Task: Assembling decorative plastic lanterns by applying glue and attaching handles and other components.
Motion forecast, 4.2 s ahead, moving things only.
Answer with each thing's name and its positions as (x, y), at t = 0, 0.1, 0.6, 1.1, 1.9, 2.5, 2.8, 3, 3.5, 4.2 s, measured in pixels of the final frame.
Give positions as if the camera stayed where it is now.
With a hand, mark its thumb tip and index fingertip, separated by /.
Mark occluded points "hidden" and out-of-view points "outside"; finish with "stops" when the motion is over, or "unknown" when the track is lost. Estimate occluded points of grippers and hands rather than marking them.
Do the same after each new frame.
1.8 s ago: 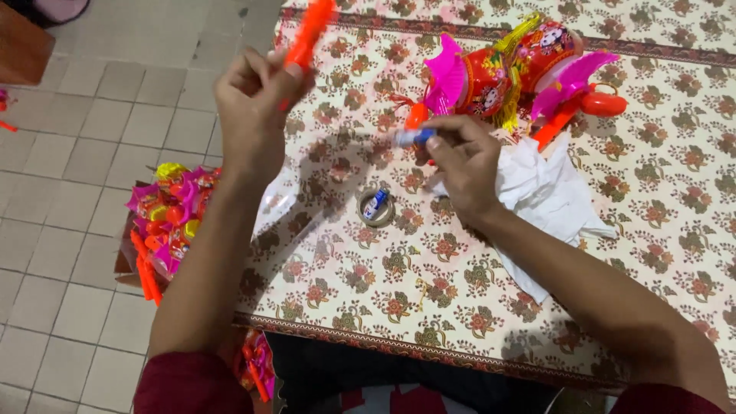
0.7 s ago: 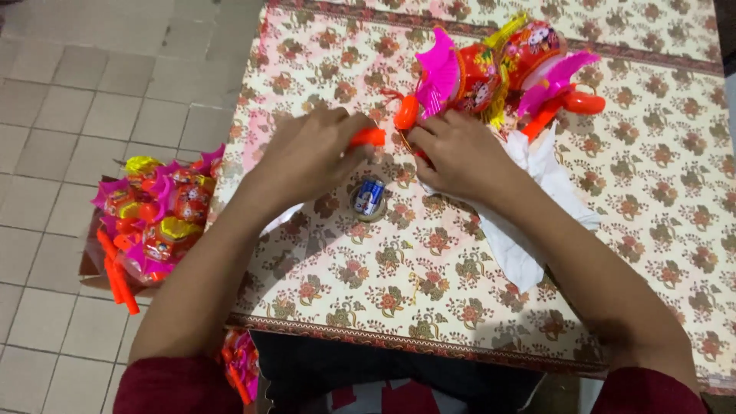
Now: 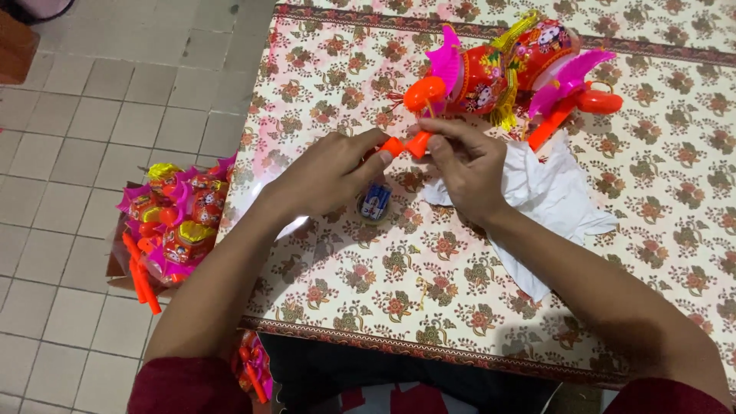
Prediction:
orange plastic handle tube: (388, 148) (390, 149) (375, 152) (382, 157) (391, 148) (382, 151) (386, 149) (385, 151) (398, 157) (323, 89)
red lantern with pink roof: (474, 80) (475, 79) (474, 81) (472, 81) (472, 81) (472, 82) (474, 81) (469, 83) (468, 84) (452, 99)
left hand: (386, 156)/(390, 159) (389, 157)/(396, 158) (390, 159)/(394, 151) (382, 167)/(384, 144) (382, 158)/(386, 144) (385, 165)/(386, 137) (385, 157)/(389, 143) (397, 159)/(399, 155) (392, 153)/(397, 145) (340, 91)/(327, 103)
right hand: (433, 139)/(421, 122) (436, 138)/(427, 121) (415, 154)/(412, 132) (412, 168)/(417, 147) (415, 163)/(420, 141) (415, 165)/(424, 147) (415, 164)/(421, 145) (424, 164)/(434, 160) (412, 172)/(424, 153) (446, 122)/(460, 60)

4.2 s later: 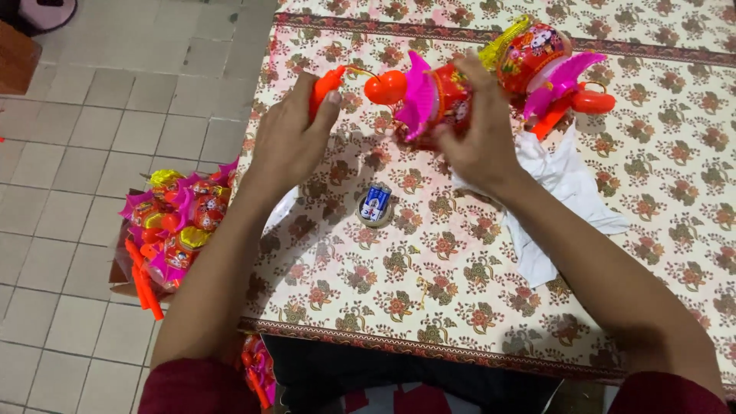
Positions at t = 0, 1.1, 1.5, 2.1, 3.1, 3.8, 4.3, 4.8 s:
orange plastic handle tube: (321, 94) (291, 95) (290, 95) (333, 126) (340, 141) (337, 127) (307, 117) (315, 126)
red lantern with pink roof: (446, 101) (355, 75) (353, 74) (405, 112) (402, 112) (400, 115) (364, 82) (382, 105)
white cloth: (552, 201) (552, 201) (482, 226) (454, 238) (466, 228) stops
left hand: (337, 95)/(325, 107) (364, 119)/(291, 57) (326, 116)/(319, 82) (407, 176)/(355, 93) (407, 162)/(352, 104) (390, 171)/(349, 101) (366, 134)/(322, 97) (381, 150)/(323, 105)
right hand: (441, 124)/(453, 63) (427, 191)/(433, 144) (469, 182)/(455, 168) (428, 176)/(412, 173) (428, 164)/(429, 181) (436, 163)/(427, 177) (425, 187)/(421, 190) (420, 193)/(414, 202)

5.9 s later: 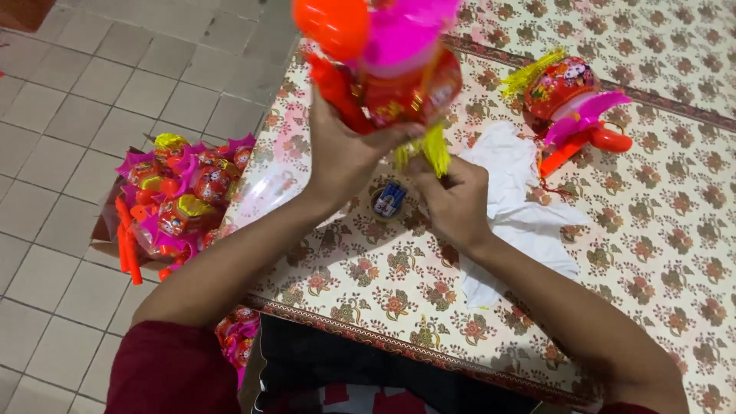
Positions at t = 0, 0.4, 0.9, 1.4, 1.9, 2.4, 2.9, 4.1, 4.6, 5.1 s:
orange plastic handle tube: (342, 101) (332, 93) (364, 105) (347, 95) (361, 104) (330, 81) (367, 116) (332, 100) (320, 79) (367, 111)
red lantern with pink roof: (408, 78) (398, 68) (434, 101) (413, 65) (429, 99) (399, 57) (431, 97) (399, 76) (384, 55) (435, 103)
left hand: (419, 130)/(363, 67) (404, 118)/(344, 60) (420, 149)/(388, 76) (381, 101)/(360, 69) (399, 132)/(387, 90) (359, 97)/(355, 59) (405, 129)/(383, 94) (395, 115)/(343, 69) (391, 102)/(334, 41) (420, 149)/(391, 80)
right hand: (414, 164)/(413, 185) (408, 176)/(409, 192) (440, 159)/(419, 169) (435, 174)/(419, 183) (419, 181)/(413, 183) (419, 186)/(416, 192) (436, 163)/(428, 163) (427, 175)/(426, 187) (431, 181)/(425, 185) (426, 156)/(428, 139)

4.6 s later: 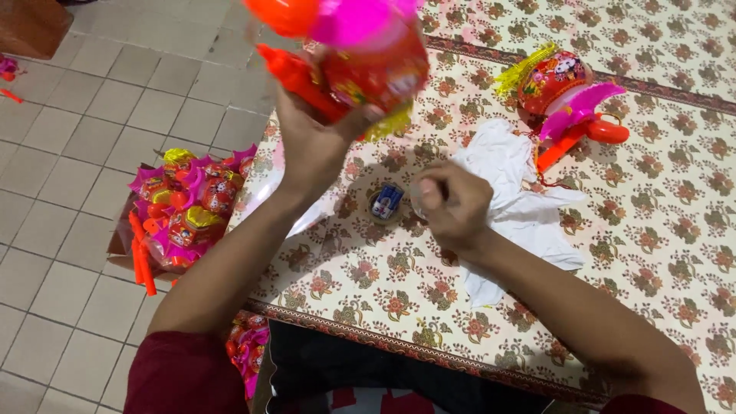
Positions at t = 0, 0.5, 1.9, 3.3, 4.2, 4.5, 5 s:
orange plastic handle tube: (311, 90) (358, 117) (371, 117) (409, 192) (402, 200) (398, 194) (429, 226)
red lantern with pink roof: (370, 63) (424, 106) (428, 121) (449, 184) (456, 187) (454, 194) (469, 214)
white cloth: (515, 209) (515, 209) (487, 217) (514, 229) (544, 195) (539, 226) (510, 228)
left hand: (379, 108)/(323, 53) (411, 151)/(380, 87) (418, 161)/(392, 95) (402, 185)/(422, 164) (381, 183)/(415, 197) (394, 199)/(419, 191) (443, 188)/(472, 190)
right hand: (425, 182)/(421, 186) (418, 158)/(419, 142) (460, 196)/(455, 171) (519, 182)/(521, 167) (577, 154)/(566, 148) (585, 200)/(564, 181) (511, 205)/(502, 196)

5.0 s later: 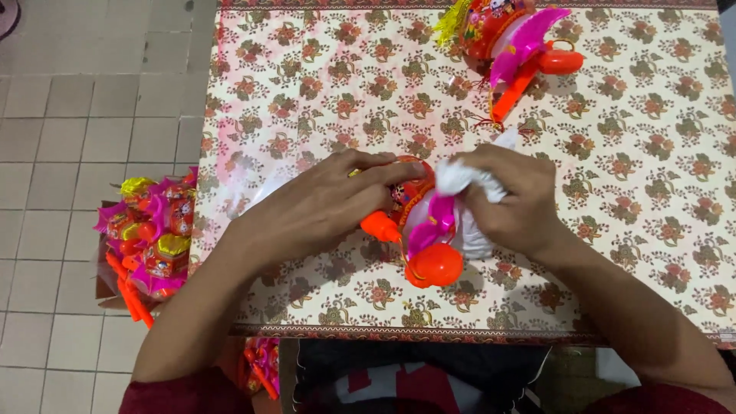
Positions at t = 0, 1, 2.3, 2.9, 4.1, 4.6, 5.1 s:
orange plastic handle tube: (377, 224) (302, 133) (264, 122) outside (117, 265) (118, 270) hidden
red lantern with pink roof: (416, 201) (372, 106) (324, 102) outside (105, 246) (110, 247) hidden
white cloth: (474, 195) (459, 183) (514, 183) stops
left hand: (378, 184)/(418, 172) (359, 168)/(330, 100) (253, 115)/(271, 56) outside (98, 260)/(115, 260) (108, 259)/(104, 266) (131, 274)/(122, 269)
right hand: (463, 176)/(452, 170) (472, 139)/(479, 130) (370, 141)/(408, 120) (24, 244)/(26, 190) (128, 251)/(100, 231) (140, 253)/(100, 237) (152, 246)/(151, 235)

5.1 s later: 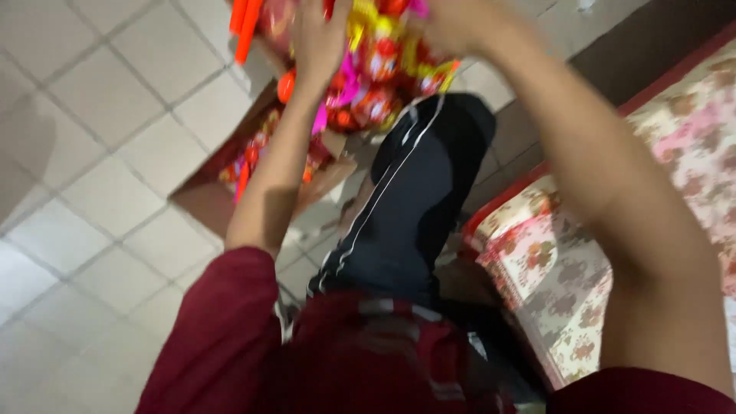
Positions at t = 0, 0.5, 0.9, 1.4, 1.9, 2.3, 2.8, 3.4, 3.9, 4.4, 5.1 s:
red lantern with pink roof: hidden hidden hidden (264, 185) (299, 164) (293, 167) (307, 158) outside outside outside outside
red lantern with pink roof: hidden hidden hidden hidden hidden (251, 183) (252, 186) (617, 318) outside outside outside
left hand: (335, 1)/outside (222, 150)/(232, 145) (272, 193)/(264, 172) (261, 186)/(259, 184) (244, 187)/(235, 174) (236, 183)/(239, 182) (240, 201)/(240, 184) (652, 349)/(588, 191) unknown

